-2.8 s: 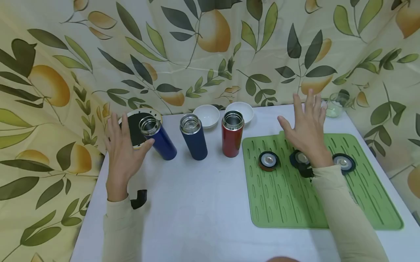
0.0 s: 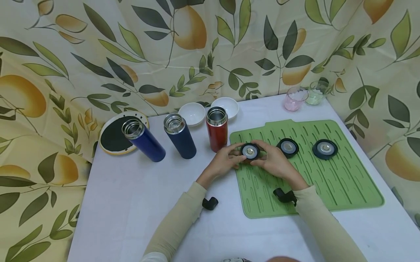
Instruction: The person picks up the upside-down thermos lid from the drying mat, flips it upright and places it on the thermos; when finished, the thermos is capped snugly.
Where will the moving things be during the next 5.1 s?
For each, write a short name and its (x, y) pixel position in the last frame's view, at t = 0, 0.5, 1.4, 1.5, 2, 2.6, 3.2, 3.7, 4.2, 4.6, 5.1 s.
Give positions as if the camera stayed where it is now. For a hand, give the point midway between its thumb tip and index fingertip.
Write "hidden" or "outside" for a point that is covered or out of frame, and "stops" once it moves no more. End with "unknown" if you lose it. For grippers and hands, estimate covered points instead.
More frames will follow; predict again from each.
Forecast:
red thermos lid: (250, 152) (250, 150) (247, 143) (246, 143) (247, 142) (245, 142) (244, 142) (244, 142) (245, 143) (243, 143) (245, 127)
left hand: (253, 151) (253, 149) (248, 142) (247, 142) (247, 140) (246, 141) (249, 143) (250, 144) (248, 144) (247, 144) (225, 140)
right hand: (258, 151) (260, 144) (256, 139) (255, 139) (255, 140) (253, 139) (253, 140) (251, 144) (250, 143) (248, 143) (251, 126)

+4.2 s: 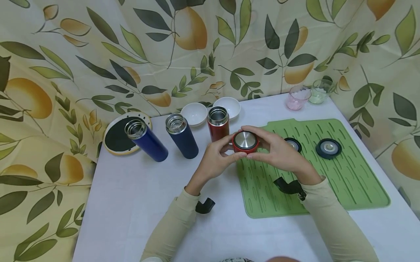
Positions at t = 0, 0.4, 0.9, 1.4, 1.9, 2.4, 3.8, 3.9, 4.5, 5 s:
red thermos lid: (245, 142) (243, 142) (246, 126) (226, 104) (219, 110) stops
left hand: (249, 143) (248, 143) (226, 140) (223, 132) (224, 126) stops
right hand: (251, 142) (249, 142) (252, 126) (233, 103) (226, 107) (224, 109) stops

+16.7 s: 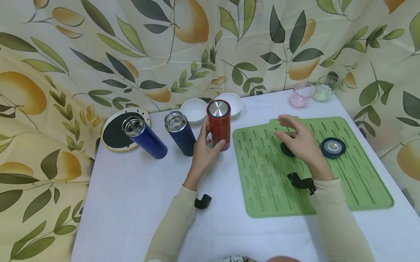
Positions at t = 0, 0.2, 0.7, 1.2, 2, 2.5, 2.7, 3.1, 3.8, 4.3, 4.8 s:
dark blue thermos lid: (288, 148) (288, 148) (293, 146) (278, 149) (252, 151) (250, 151) (246, 152) (243, 150) stops
left hand: (222, 129) (224, 145) (250, 167) (252, 162) (255, 149) (253, 149) (251, 148) (248, 146) stops
right hand: (282, 124) (300, 133) (298, 142) (283, 145) (256, 146) (259, 143) (256, 144) (253, 144) (254, 142) (254, 145) (255, 147)

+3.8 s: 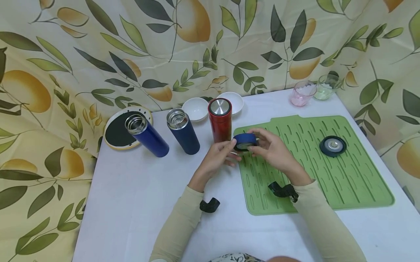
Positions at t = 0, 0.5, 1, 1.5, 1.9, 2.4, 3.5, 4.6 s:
dark blue thermos lid: (245, 142) (243, 143) (244, 143) (245, 144) (237, 144) (215, 139) (175, 115) (174, 116)
left hand: (246, 143) (246, 144) (247, 145) (245, 145) (238, 146) (215, 140) (189, 129) (189, 128)
right hand: (255, 140) (255, 143) (256, 144) (253, 144) (246, 143) (221, 139) (180, 113) (181, 114)

